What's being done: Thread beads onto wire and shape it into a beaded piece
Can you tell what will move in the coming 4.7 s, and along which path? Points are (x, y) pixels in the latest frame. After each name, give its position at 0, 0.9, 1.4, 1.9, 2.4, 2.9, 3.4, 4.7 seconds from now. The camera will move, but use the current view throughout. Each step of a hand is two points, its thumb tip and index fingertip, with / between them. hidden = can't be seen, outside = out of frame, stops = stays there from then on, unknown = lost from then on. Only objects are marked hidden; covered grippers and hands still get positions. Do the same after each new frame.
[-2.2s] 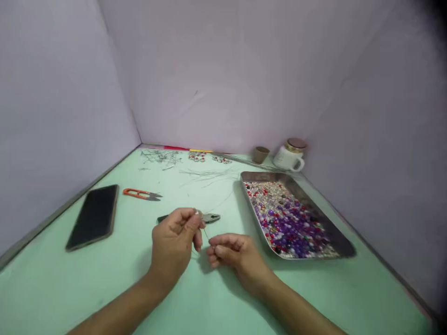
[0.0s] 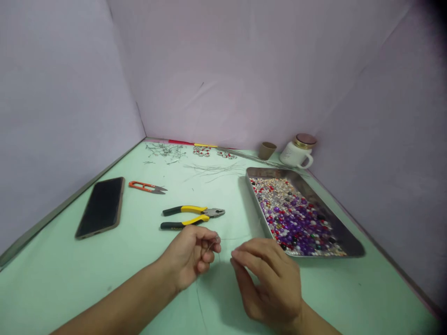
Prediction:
thin wire with white beads: (212, 245) (224, 243) (225, 243) (213, 285) (226, 242) (223, 242) (217, 249) (231, 233)
left hand: (215, 233)/(217, 240) (227, 246)/(222, 251) (224, 249)/(223, 254) (207, 288)/(209, 297) (193, 197)/(189, 203) (215, 245)/(222, 242) (205, 243)/(199, 259) (218, 228)/(219, 217)
right hand: (239, 263)/(229, 256) (233, 251)/(224, 242) (232, 252)/(225, 241) (210, 286)/(215, 292) (231, 238)/(229, 241) (226, 244)/(224, 245) (218, 253)/(216, 253) (234, 234)/(229, 235)

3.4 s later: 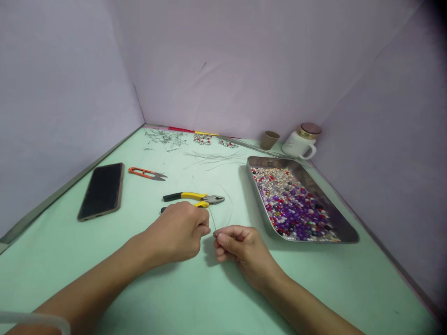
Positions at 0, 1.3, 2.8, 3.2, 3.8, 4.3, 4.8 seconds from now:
thin wire with white beads: (216, 233) (230, 218) (219, 226) stops
left hand: (205, 226)/(199, 241) (217, 212)/(219, 202) (202, 197)/(210, 189) (223, 227)/(222, 232) (209, 221)/(214, 230) (213, 226)/(215, 231) (220, 229)/(216, 235)
right hand: (217, 235)/(215, 236) (233, 218)/(228, 220) (218, 230)/(219, 233) (215, 235)/(220, 243) (224, 224)/(223, 227) (220, 232)/(220, 231) (221, 229)/(220, 229)

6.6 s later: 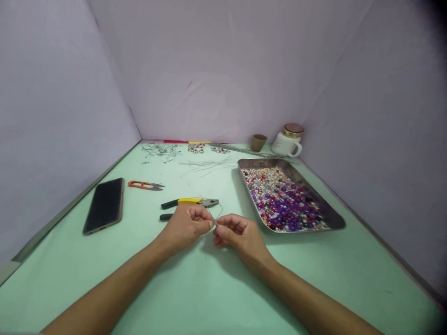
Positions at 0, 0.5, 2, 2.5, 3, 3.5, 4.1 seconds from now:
thin wire with white beads: (215, 224) (216, 228) (213, 246) (221, 222) (219, 220) (215, 229) (223, 219)
left hand: (213, 224)/(212, 229) (213, 229)/(210, 235) (216, 231)/(226, 224) (210, 214)/(202, 222) (197, 204)/(193, 215) (211, 226)/(211, 235) (196, 233)/(190, 245)
right hand: (216, 227)/(216, 227) (217, 226)/(219, 234) (215, 253)/(215, 258) (222, 224)/(220, 229) (220, 220)/(219, 225) (216, 227)/(215, 235) (224, 220)/(225, 230)

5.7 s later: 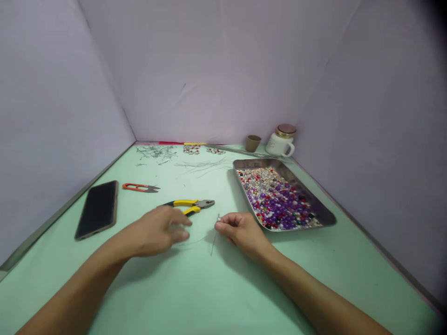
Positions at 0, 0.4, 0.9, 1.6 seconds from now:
thin wire with white beads: (219, 219) (206, 220) (206, 218) (213, 225)
left hand: (187, 232)/(191, 231) (207, 231)/(212, 230) (210, 224)/(205, 227) (212, 233)/(210, 239)
right hand: (214, 226)/(217, 231) (213, 226)/(208, 218) (214, 227)/(213, 225) (213, 228)/(214, 229)

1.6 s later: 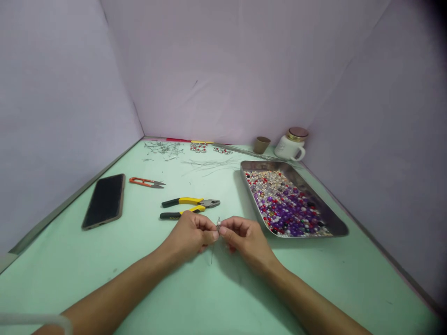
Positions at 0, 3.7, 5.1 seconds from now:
thin wire with white beads: (219, 226) (216, 221) (204, 208)
left hand: (217, 234)/(215, 240) (219, 226)/(214, 237) (206, 212)/(205, 222)
right hand: (219, 228)/(219, 230) (275, 180)/(270, 182) (217, 239)/(214, 233)

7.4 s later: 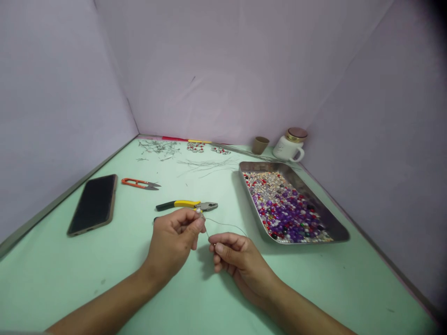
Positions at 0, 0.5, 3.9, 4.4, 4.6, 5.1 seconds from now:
thin wire with white beads: (200, 213) (200, 213) hidden hidden hidden (215, 234)
small bead: (214, 245) (214, 243) hidden hidden hidden (235, 241)
right hand: (216, 246)/(210, 240) (215, 245)/(213, 240) (202, 151)/(201, 150) (211, 146)/(205, 146) (214, 143)/(210, 144) (244, 171)/(240, 172)

